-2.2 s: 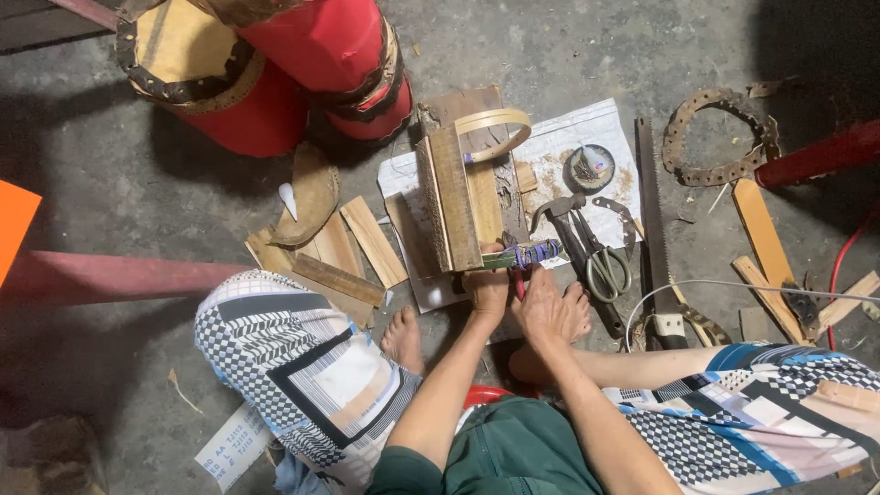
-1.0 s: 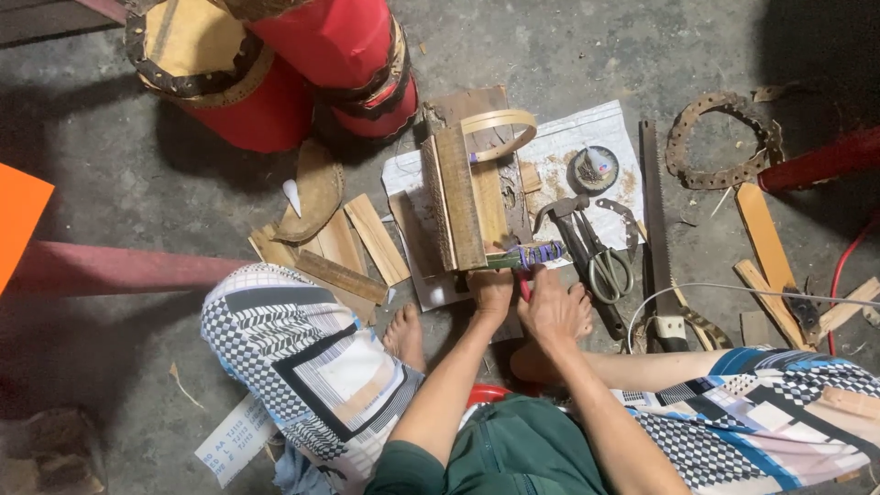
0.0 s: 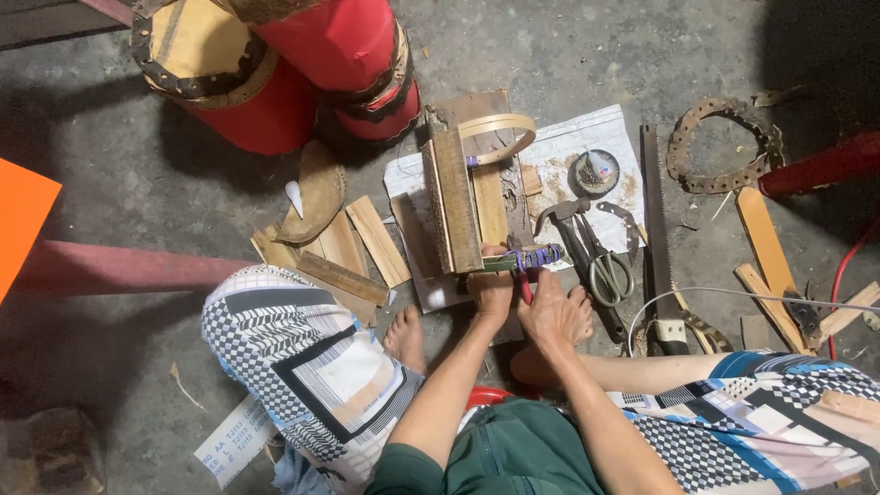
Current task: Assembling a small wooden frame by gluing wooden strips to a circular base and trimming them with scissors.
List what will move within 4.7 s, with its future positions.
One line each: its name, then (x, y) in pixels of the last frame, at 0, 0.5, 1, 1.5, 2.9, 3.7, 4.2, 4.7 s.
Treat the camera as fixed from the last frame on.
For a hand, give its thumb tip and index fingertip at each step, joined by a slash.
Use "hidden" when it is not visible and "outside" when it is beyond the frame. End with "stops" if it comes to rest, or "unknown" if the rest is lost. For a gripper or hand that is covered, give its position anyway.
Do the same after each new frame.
red-handled pliers: (524, 281) (522, 280) (522, 283) (518, 281) (522, 283) (523, 290) (524, 284) (540, 303)
left hand: (500, 251)/(507, 249) (497, 254)/(496, 248) (495, 250)/(492, 252) (502, 255)/(503, 255) (502, 252)/(501, 243) (486, 281)/(482, 276) (475, 272)/(478, 259) (505, 259)/(497, 252)
right hand: (526, 296)/(542, 294) (526, 298)/(541, 288) (525, 297)/(541, 298) (519, 298)/(529, 289) (519, 299)/(538, 294) (521, 308)/(545, 287) (523, 304)/(542, 291) (529, 332)/(547, 313)

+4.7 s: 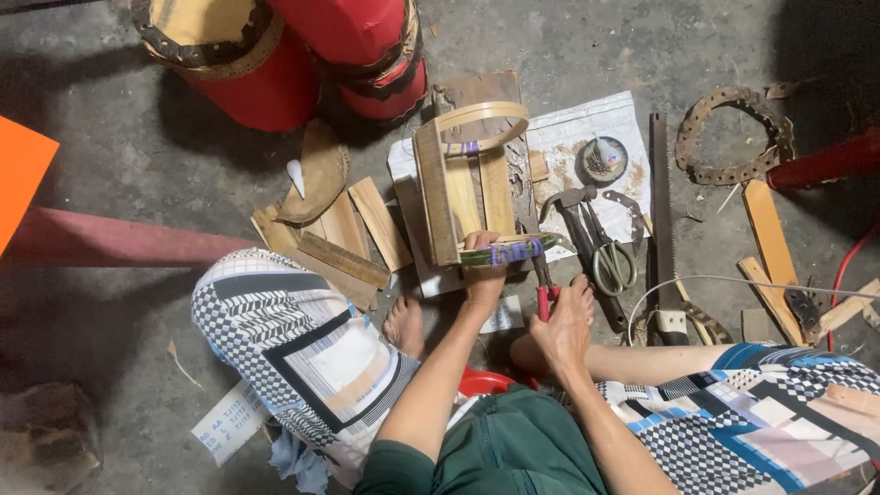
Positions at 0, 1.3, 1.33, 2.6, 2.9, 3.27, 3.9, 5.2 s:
wooden slat frame with hoops: (474, 186) (454, 192) (454, 192) (455, 192) (456, 192) (431, 192) (413, 216) (426, 222)
red-handled pliers: (545, 292) (563, 258) stops
left hand: (509, 246)/(501, 239) (497, 250)/(494, 238) (497, 250)/(494, 238) (499, 242)/(494, 236) (503, 243)/(493, 235) (491, 236)/(493, 228) (479, 221)/(488, 229) (505, 241)/(501, 228)
right hand: (533, 319)/(551, 301) (504, 245)/(504, 248) (505, 245)/(505, 247) (497, 242)/(501, 245) (498, 238)/(501, 244) (509, 247)/(507, 229) (501, 233)/(498, 219) (512, 227)/(514, 223)

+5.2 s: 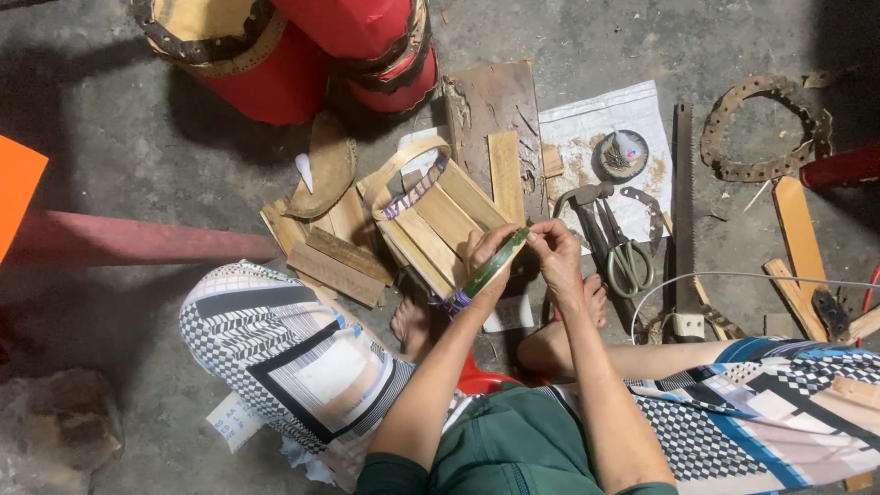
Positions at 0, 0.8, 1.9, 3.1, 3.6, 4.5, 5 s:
wooden slat frame with hoops: (437, 223) (445, 221) (416, 173) (567, 180) (529, 147) (532, 172) (524, 177)
left hand: (519, 244)/(515, 230) (520, 254)/(522, 224) (461, 269)/(459, 233) (449, 209)/(479, 173) (493, 255)/(495, 204) (494, 253)/(504, 235) (495, 243)/(493, 235)
right hand: (527, 229)/(529, 226) (531, 236)/(532, 236) (550, 227)/(550, 219) (567, 198)/(558, 189) (574, 205)/(604, 186) (567, 233)/(601, 218) (569, 245)/(570, 246)

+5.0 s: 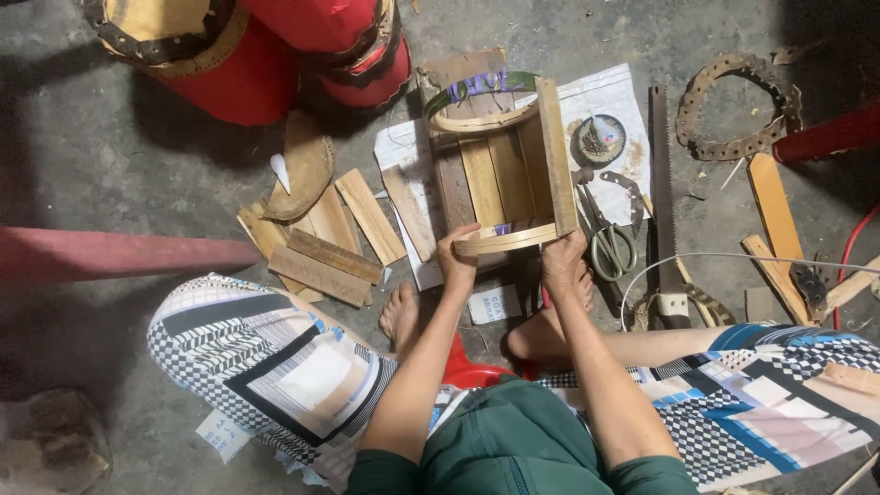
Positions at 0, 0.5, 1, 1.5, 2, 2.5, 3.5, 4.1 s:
wooden slat frame with hoops: (503, 165) (499, 160) (495, 156) (492, 153) (491, 147) (490, 149) (489, 147) (491, 165)
left hand: (478, 233)/(476, 225) (479, 229)/(469, 214) (475, 236)/(462, 212) (475, 220)/(467, 213) (474, 218)/(470, 214) (474, 219)/(470, 212) (471, 218)/(467, 212) (458, 217)/(454, 221)
right hand: (552, 232)/(554, 232) (543, 217)/(555, 210) (549, 221)/(554, 218) (538, 201)/(546, 195) (542, 206)/(550, 198) (541, 206)/(549, 197) (539, 216)/(548, 204) (542, 226)/(553, 209)

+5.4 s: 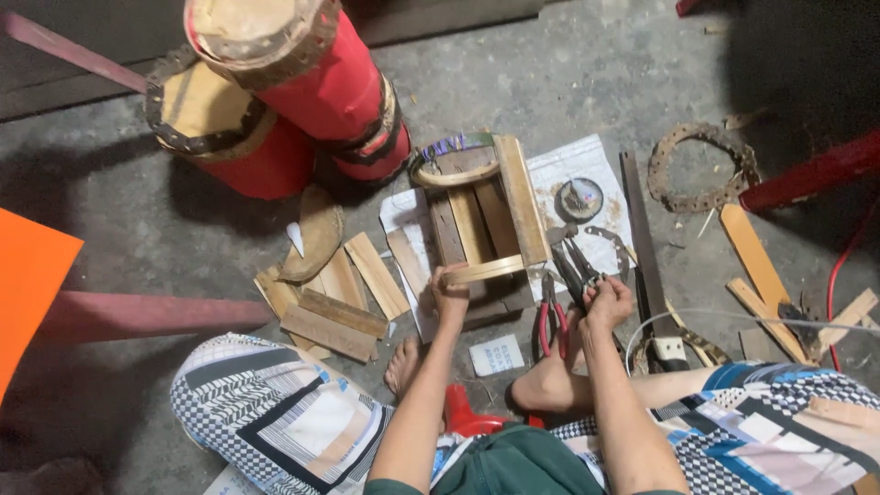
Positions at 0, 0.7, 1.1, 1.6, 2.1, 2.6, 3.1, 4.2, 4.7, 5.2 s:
right hand: (601, 284)/(608, 279) (586, 230)/(588, 229) (578, 206)/(576, 201) (579, 202)/(580, 204) (585, 211)/(591, 212) (562, 268)/(565, 266) (531, 283)/(531, 279) (488, 279)/(484, 271) stops

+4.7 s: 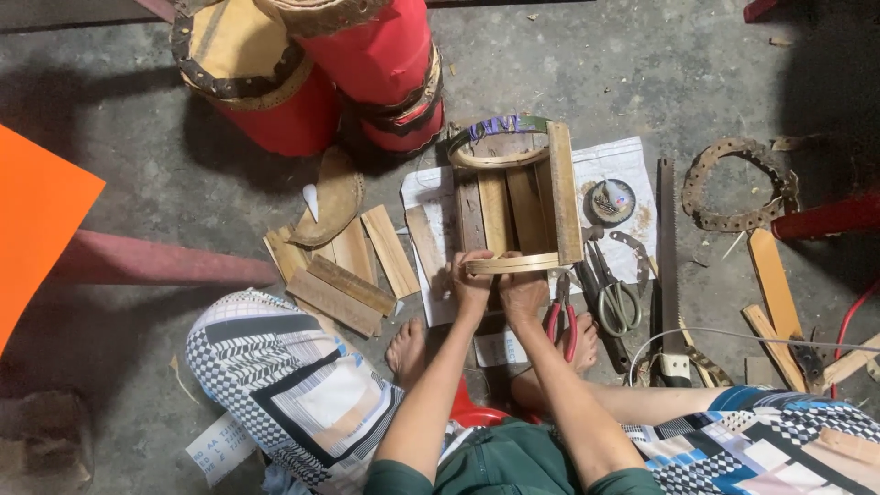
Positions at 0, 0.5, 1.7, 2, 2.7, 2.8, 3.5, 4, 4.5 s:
red-handled pliers: (561, 315) (561, 315) (561, 315) (561, 315) (561, 315) (561, 315) (561, 315) (565, 304) (569, 295)
left hand: (492, 264)/(488, 257) (492, 266)/(484, 260) (491, 278)/(489, 281) (495, 270)/(493, 277) (499, 275)/(498, 286) stops
right hand: (509, 267)/(504, 261) (505, 268)/(501, 257) (504, 269)/(500, 264) (503, 267)/(500, 261) (506, 265)/(508, 272) (504, 265)/(506, 272) (506, 271)/(511, 277) (543, 281)/(543, 279) (561, 309)/(576, 304)

